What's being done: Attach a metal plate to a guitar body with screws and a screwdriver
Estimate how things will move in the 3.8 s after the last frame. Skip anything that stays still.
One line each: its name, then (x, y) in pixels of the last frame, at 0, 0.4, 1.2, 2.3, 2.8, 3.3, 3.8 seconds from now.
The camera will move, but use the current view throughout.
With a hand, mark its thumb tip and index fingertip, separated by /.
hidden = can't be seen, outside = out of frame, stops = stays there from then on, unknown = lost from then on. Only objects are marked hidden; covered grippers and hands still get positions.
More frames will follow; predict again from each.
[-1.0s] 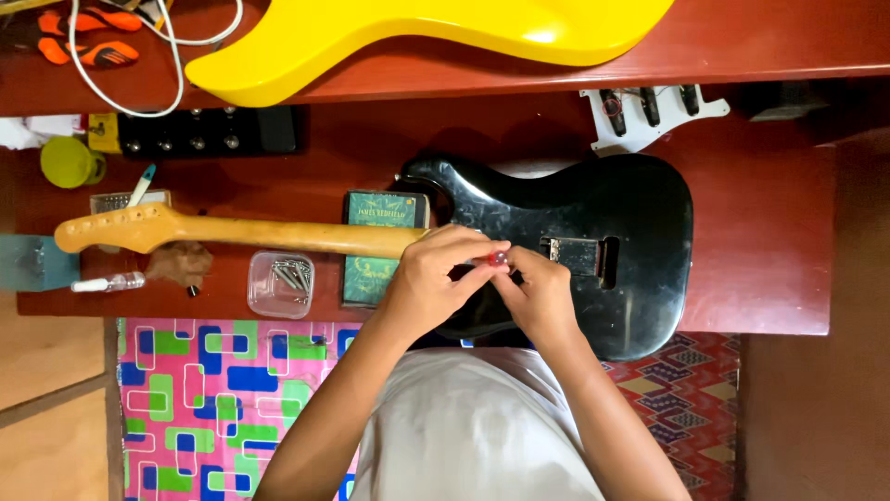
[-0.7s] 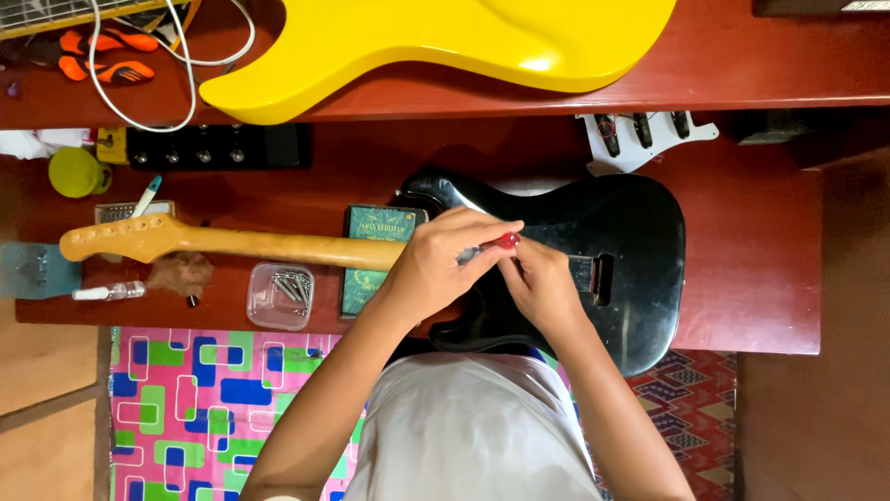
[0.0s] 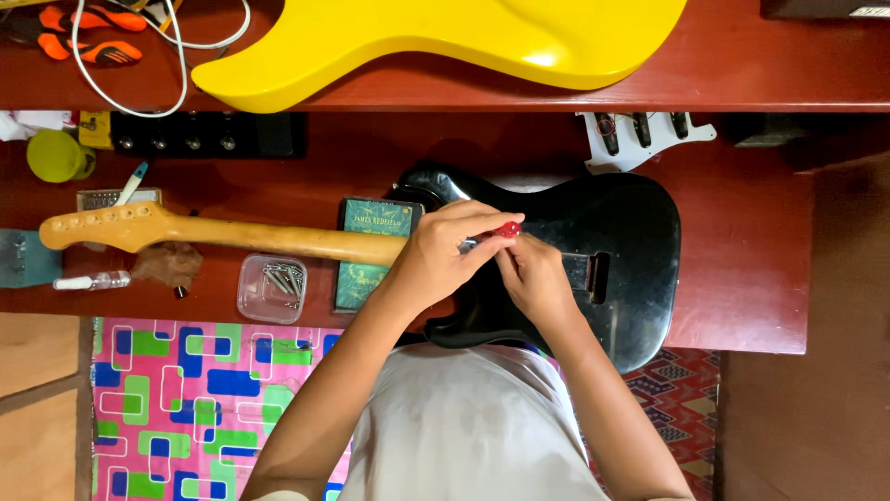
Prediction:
red-handled screwdriver: (503, 232) (497, 252) (214, 290) (32, 291) (29, 281) (36, 280) outside
clear plastic container of screws: (271, 288) (271, 288) (251, 286) (45, 304) (35, 290) (44, 286) (31, 289)
left hand: (510, 240)/(523, 216) (505, 263)/(522, 238) (229, 290)/(230, 270) (38, 297)/(46, 282) (49, 284)/(41, 267) (47, 286)/(42, 275) outside
right hand: (500, 244)/(500, 260) (490, 251)/(496, 262) (280, 305)/(292, 285) (61, 319)/(81, 303) (56, 310)/(79, 306) (81, 303)/(104, 302) (55, 358)/(85, 339)

